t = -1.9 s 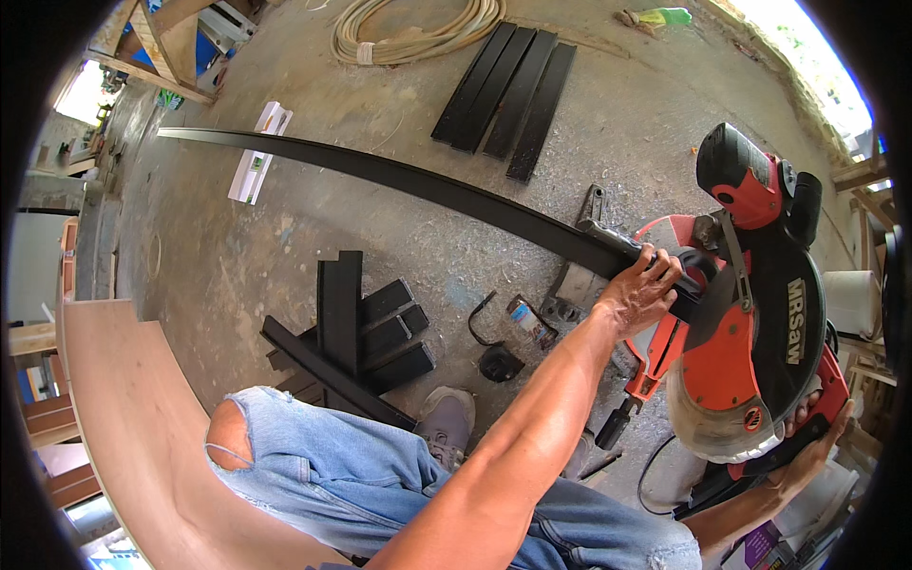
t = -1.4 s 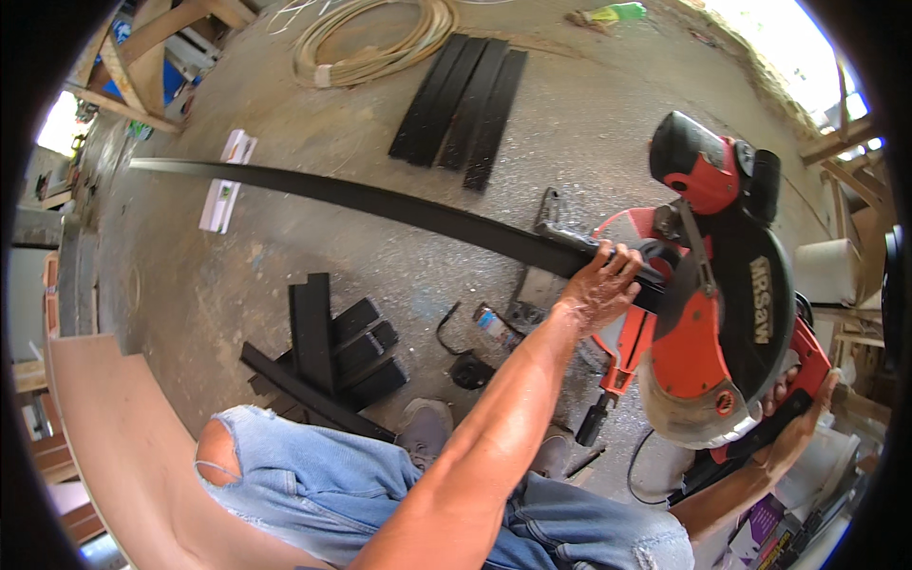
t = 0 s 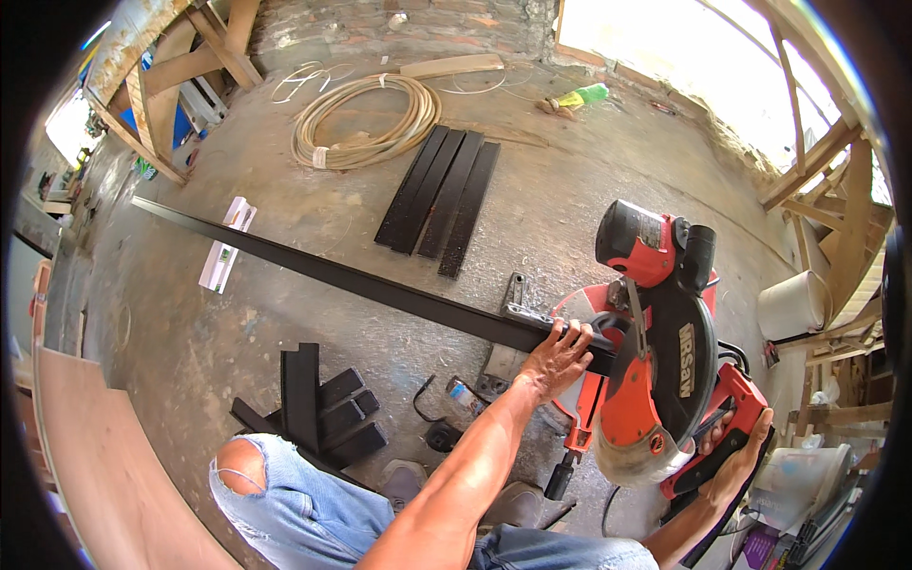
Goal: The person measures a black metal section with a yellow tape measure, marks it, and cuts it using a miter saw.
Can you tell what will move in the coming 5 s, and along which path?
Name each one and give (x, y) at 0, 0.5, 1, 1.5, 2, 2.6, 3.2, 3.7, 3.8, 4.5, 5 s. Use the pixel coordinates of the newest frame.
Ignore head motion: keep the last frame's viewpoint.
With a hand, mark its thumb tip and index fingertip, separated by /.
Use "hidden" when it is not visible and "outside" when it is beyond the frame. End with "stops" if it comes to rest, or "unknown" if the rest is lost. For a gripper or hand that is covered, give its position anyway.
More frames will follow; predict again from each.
red and black miter saw: (658, 362) (654, 363) (653, 362) (646, 363) (649, 362) (647, 364) (645, 363) (645, 363) (646, 362) (640, 367) (659, 358)
right hand: (774, 413)/(732, 418) (767, 416)/(725, 420) (764, 420)/(722, 422) (760, 421)/(718, 421) (761, 422)/(718, 422) (756, 424)/(714, 424) (756, 425)/(712, 424) (750, 430)/(710, 426) (750, 430)/(709, 426) (735, 444)/(696, 436) (762, 406)/(732, 394)

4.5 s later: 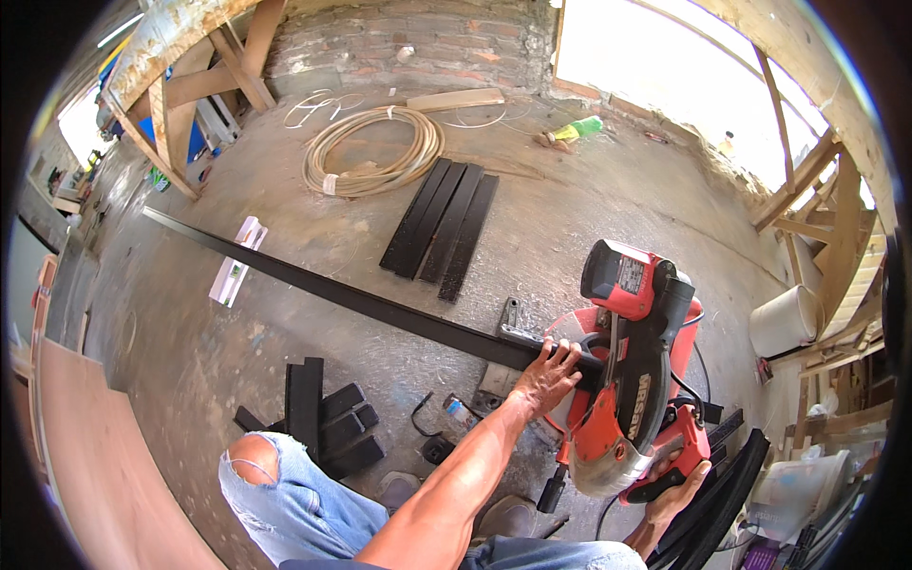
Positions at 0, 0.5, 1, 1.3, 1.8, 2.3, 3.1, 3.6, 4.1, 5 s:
red and black miter saw: (627, 388) (644, 380) (649, 358) (644, 346) stops
long black metal section: (363, 304) (380, 295) (417, 318) (412, 317) (399, 326) (380, 348) (396, 354) (367, 334) (343, 356) (373, 400)
short black metal section: hidden hidden (667, 433) (667, 433) (652, 404) (657, 428) (655, 499) (614, 494) (537, 461) (524, 434)
left hand: (563, 381)/(568, 374) (565, 383)/(572, 370) (541, 378)/(555, 366) (545, 380)/(557, 366) (535, 400)/(549, 390) (495, 437)/(531, 422) (390, 370)/(406, 323) (304, 276)/(271, 269) (313, 314)/(289, 308) (473, 437)/(497, 389)
right hand: (712, 464)/(675, 455) (737, 429)/(709, 417) (766, 290)/(743, 307) (764, 270)/(746, 278) (702, 420)/(697, 432) (704, 453)/(697, 446) (706, 494)/(705, 484) (595, 504)/(613, 476) (538, 491)/(564, 463) (514, 460)/(535, 421)

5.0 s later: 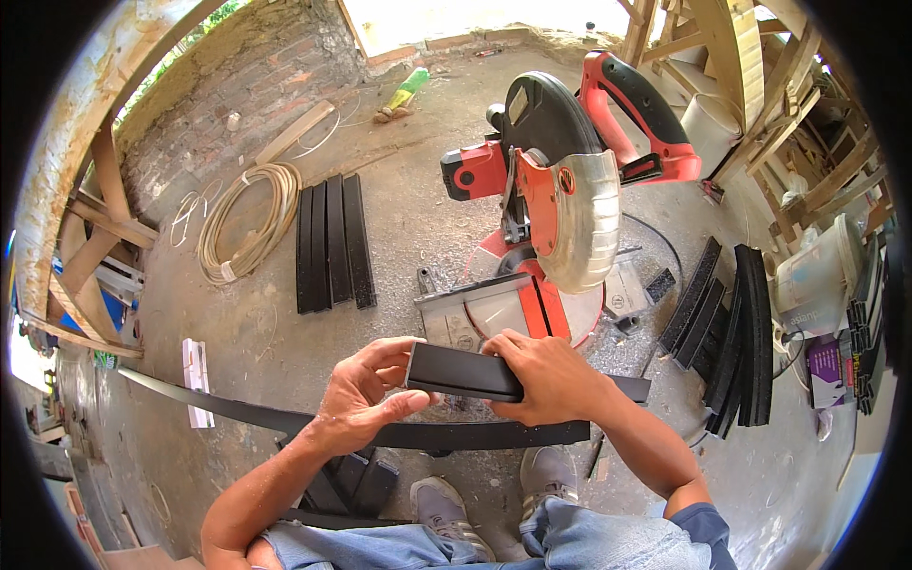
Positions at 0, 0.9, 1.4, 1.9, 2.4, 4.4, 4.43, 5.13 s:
short black metal section: (506, 378) (422, 335) (234, 350) (229, 392) (292, 351) (299, 329) (295, 331) (263, 349)
black and yellow tape measure: (437, 449) hidden hidden (441, 510) (414, 369) (489, 355) (490, 355) (508, 337)
left hand: (423, 399)/(424, 342) (284, 308)/(305, 292) (94, 323)/(122, 290) (111, 367)/(135, 338) (259, 329)/(264, 333) (111, 310)/(150, 287) (107, 315)/(143, 292) (91, 340)/(112, 326)
right hand: (499, 404)/(494, 355) (514, 380)/(518, 327) (458, 494)/(439, 478) (451, 524)/(424, 484) (390, 393)/(420, 345) (476, 367)/(470, 334) (477, 366)/(471, 332) (483, 356)/(480, 317)

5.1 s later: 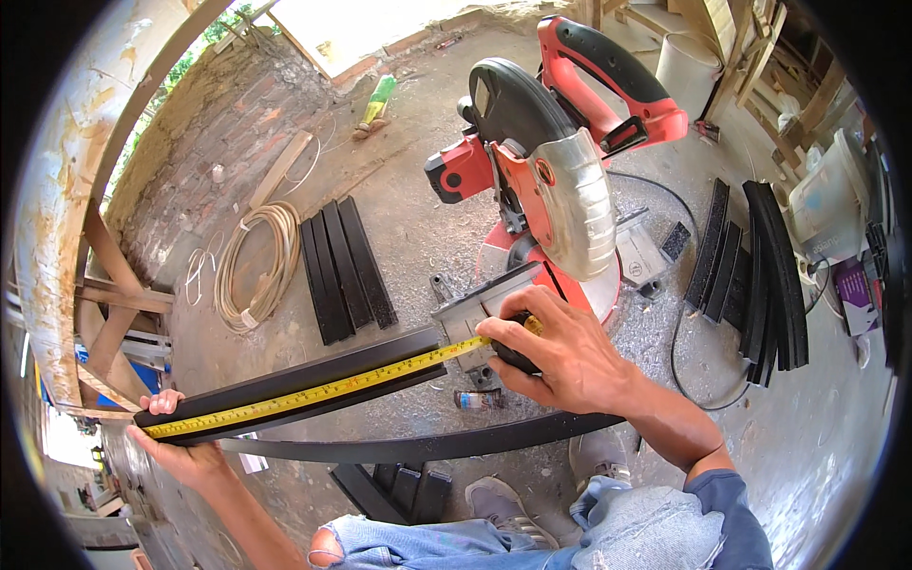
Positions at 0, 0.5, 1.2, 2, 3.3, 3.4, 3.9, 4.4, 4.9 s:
red and black miter saw: (534, 199) (534, 199) (534, 199) (534, 199) (534, 199) (534, 199) (547, 200) (554, 254) (554, 256)
short black metal section: (296, 388) (295, 385) (352, 365) (452, 321) (459, 328) stops
black and yellow tape measure: (520, 342) (521, 338) (619, 354) (677, 389) stops
left hand: (130, 421)/(146, 404) (130, 419)/(147, 403) (185, 378)/(224, 351) (337, 373)/(371, 345) (517, 318)/(515, 295) (521, 315)/(521, 295) (523, 314)/(522, 294) (536, 309)/(530, 291) (536, 309)/(531, 290)
right hand: (501, 362)/(489, 326) (503, 361)/(491, 322) (602, 361)/(601, 326) (600, 338)/(609, 317) (569, 294)/(572, 286) (639, 248)/(638, 245) (563, 58)/(560, 40) (681, 247)/(701, 172) (684, 271)/(718, 206)

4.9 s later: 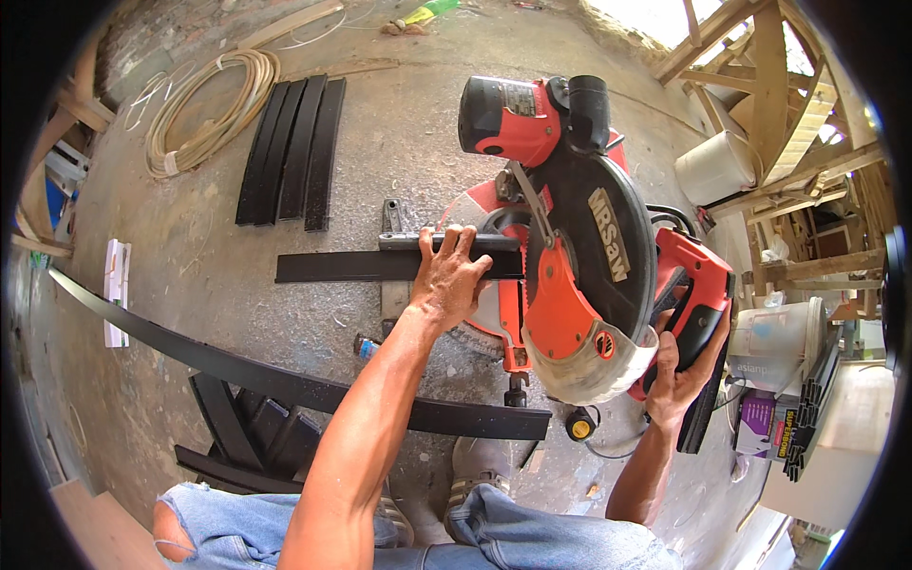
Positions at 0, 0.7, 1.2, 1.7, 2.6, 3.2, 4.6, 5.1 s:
long black metal section: (292, 388) (292, 388) (275, 410) (268, 416) stops
left hand: (481, 286)/(486, 266) (476, 300)/(483, 270) (456, 465)/(450, 438) (459, 286)/(474, 263) (467, 287)/(478, 259) stops
right hand: (667, 329)/(721, 293) (669, 326)/(724, 289) (668, 328)/(723, 291) (669, 329)/(724, 290) (675, 330)/(721, 286) (697, 298)/(712, 250) (746, 248)/(706, 223) (746, 250)/(707, 225)

